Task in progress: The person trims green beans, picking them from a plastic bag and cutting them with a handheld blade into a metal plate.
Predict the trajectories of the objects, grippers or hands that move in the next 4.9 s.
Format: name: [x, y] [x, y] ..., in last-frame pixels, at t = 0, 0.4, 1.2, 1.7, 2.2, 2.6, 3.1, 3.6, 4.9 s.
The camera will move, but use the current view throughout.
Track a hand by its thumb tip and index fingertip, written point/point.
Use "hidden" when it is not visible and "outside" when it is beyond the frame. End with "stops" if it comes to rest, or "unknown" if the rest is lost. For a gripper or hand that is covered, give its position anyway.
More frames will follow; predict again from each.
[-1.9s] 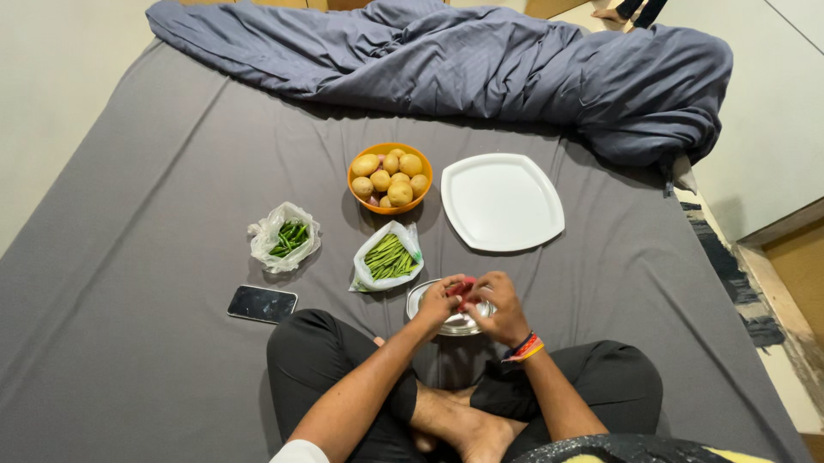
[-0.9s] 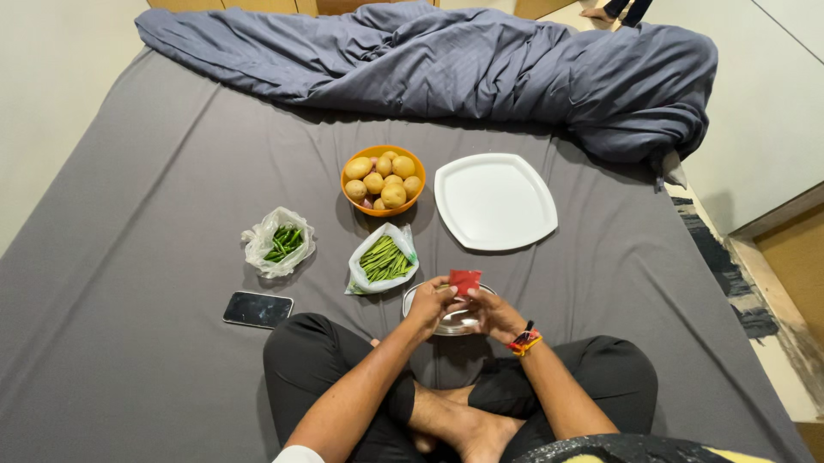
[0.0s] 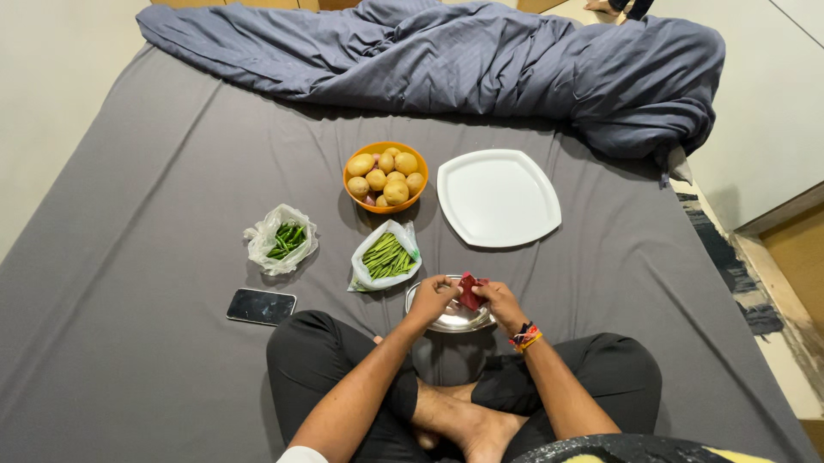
red handheld blade: [471, 292] [470, 289] [471, 296] [483, 297] [483, 304] [483, 300] [473, 295] [469, 296] [480, 286]
left hand: [458, 288]/[458, 289] [460, 287]/[462, 287] [461, 296]/[456, 296] [410, 256]/[406, 255] [385, 242]/[383, 240] [398, 258]/[398, 257] [455, 305]/[458, 300] [456, 301]/[460, 298] [457, 294]/[456, 287]
right hand: [476, 288]/[464, 288] [475, 285]/[463, 286] [472, 292]/[464, 288] [486, 291]/[479, 287] [483, 297]/[477, 294] [486, 295]/[479, 291] [479, 301]/[476, 283] [481, 301]/[473, 284] [490, 292]/[489, 273]

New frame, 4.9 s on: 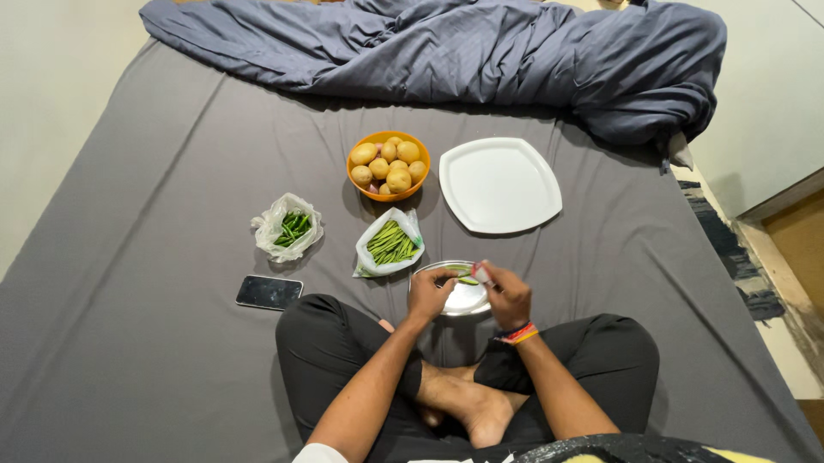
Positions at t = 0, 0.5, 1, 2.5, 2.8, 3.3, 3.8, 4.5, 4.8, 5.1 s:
red handheld blade: [479, 273] [486, 268] [460, 278] [500, 261] [463, 276] [466, 273] [494, 265] [486, 284] [465, 288] [464, 289]
right hand: [488, 278]/[488, 260] [485, 271]/[486, 258] [470, 287]/[465, 268] [502, 263]/[506, 253] [468, 282]/[466, 267] [475, 279]/[474, 267] [496, 266]/[499, 256] [490, 276]/[483, 273] [472, 283]/[461, 281] [471, 288]/[458, 283]

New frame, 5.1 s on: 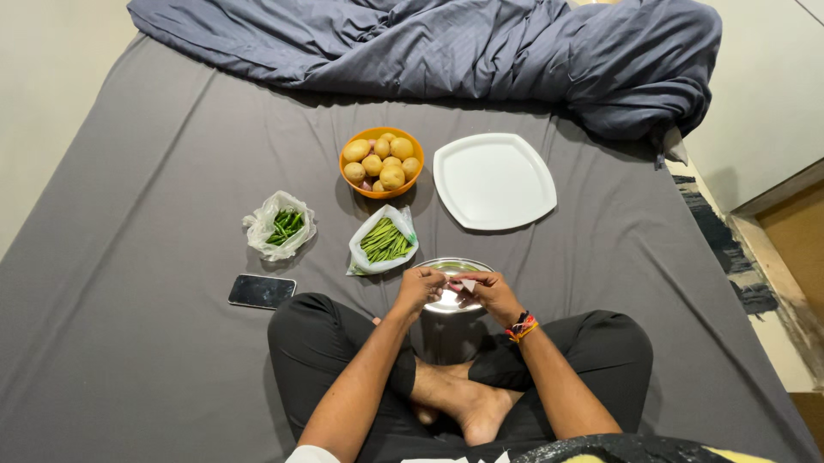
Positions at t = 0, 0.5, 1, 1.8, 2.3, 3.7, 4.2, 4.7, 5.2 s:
red handheld blade: [461, 284] [464, 287] [464, 291] [452, 281] [466, 271] [480, 267] [468, 272] [462, 277] [475, 281]
green bean: [452, 282] [445, 275] [420, 257] [460, 268] [457, 271] [460, 269] [458, 277] [454, 277] [466, 284]
left hand: [443, 277]/[445, 280] [433, 270]/[434, 271] [430, 261]/[432, 264] [449, 280]/[452, 279] [450, 278]/[450, 270] stops
right hand: [468, 283]/[455, 278] [475, 291]/[459, 279] [472, 295]/[457, 287] [465, 287]/[455, 270] [475, 277]/[472, 263] [484, 269]/[482, 258] [472, 272]/[469, 260] [469, 277]/[463, 265] [479, 275]/[471, 275]

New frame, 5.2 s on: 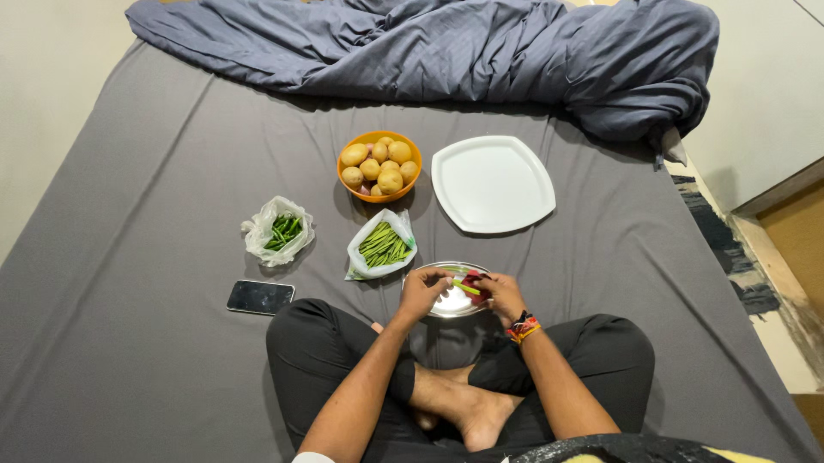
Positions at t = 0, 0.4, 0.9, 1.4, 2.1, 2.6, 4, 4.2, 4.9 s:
red handheld blade: [475, 286] [465, 293] [464, 298] [466, 292] [496, 273] [481, 282] [481, 288] stops
green bean: [466, 288] [457, 290] stops
left hand: [450, 281]/[452, 276] [449, 283]/[449, 281] [452, 287]/[452, 285] [442, 276]/[441, 275] [448, 291]/[449, 284] [454, 299]/[454, 267] [379, 235]/[382, 233] [380, 235]/[381, 233] [371, 234]/[373, 233]
right hand: [479, 280]/[472, 279] [468, 286]/[457, 283] [461, 288]/[457, 290] [465, 287]/[463, 286] [510, 258]/[495, 262] [482, 279]/[474, 273] [482, 284]/[480, 279] stops

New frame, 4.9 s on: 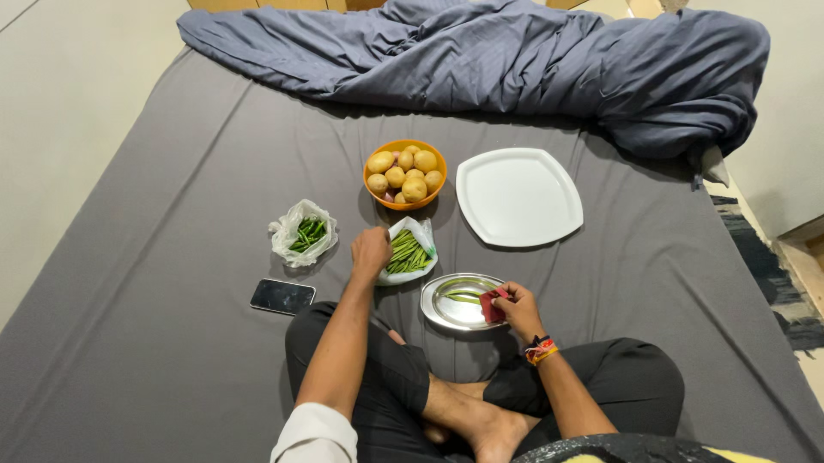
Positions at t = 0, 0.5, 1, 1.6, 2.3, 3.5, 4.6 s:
red handheld blade: [493, 305] [496, 290] [469, 297] [474, 297] [492, 289] stops
left hand: [384, 242]/[387, 241] [452, 288]/[450, 283] [463, 295]/[460, 292] [457, 297]/[458, 290] [458, 288]/[456, 284] stops
right hand: [494, 299]/[492, 295] [498, 286]/[494, 279] [473, 305]/[467, 289] [478, 302]/[469, 285] [496, 287]/[494, 275] stops

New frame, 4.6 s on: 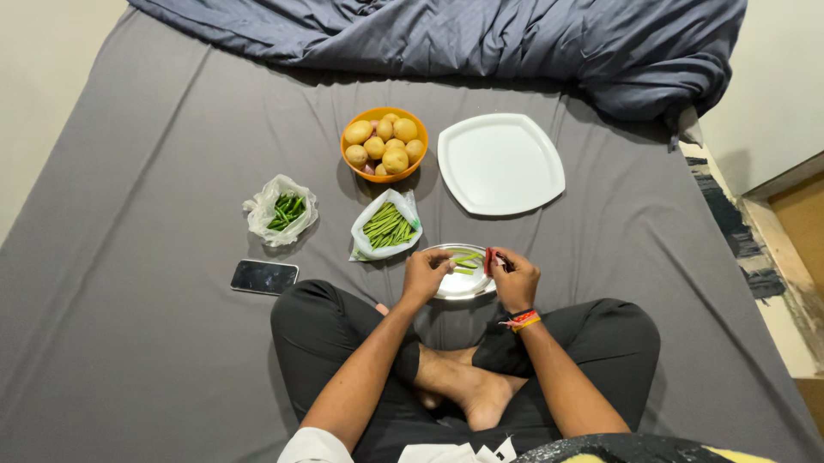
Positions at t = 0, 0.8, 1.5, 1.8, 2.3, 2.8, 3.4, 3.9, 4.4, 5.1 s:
red handheld blade: [491, 262] [470, 269] [465, 268] [486, 259] [471, 269] [472, 272] [470, 273] [477, 269] [462, 273] [481, 262]
green bean: [466, 258] [459, 264] [457, 263] [466, 257] [465, 271] [461, 267] [455, 262] [435, 247] [457, 263] [462, 265]
left hand: [453, 264]/[452, 255] [457, 265]/[454, 261] [454, 265]/[452, 257] [453, 264]/[452, 257] [455, 265]/[455, 262] [453, 260]/[453, 260] [448, 255]/[443, 249] [437, 249]/[439, 250] [454, 270]/[457, 269] [449, 272]/[452, 267]
right hand: [492, 256]/[492, 249] [473, 267]/[470, 255] [474, 267]/[468, 254] [491, 256]/[491, 247] [475, 267]/[466, 262] [474, 272]/[468, 269] [469, 274]/[465, 269] [478, 267]/[471, 260] [468, 273]/[464, 261] [483, 262]/[482, 250]

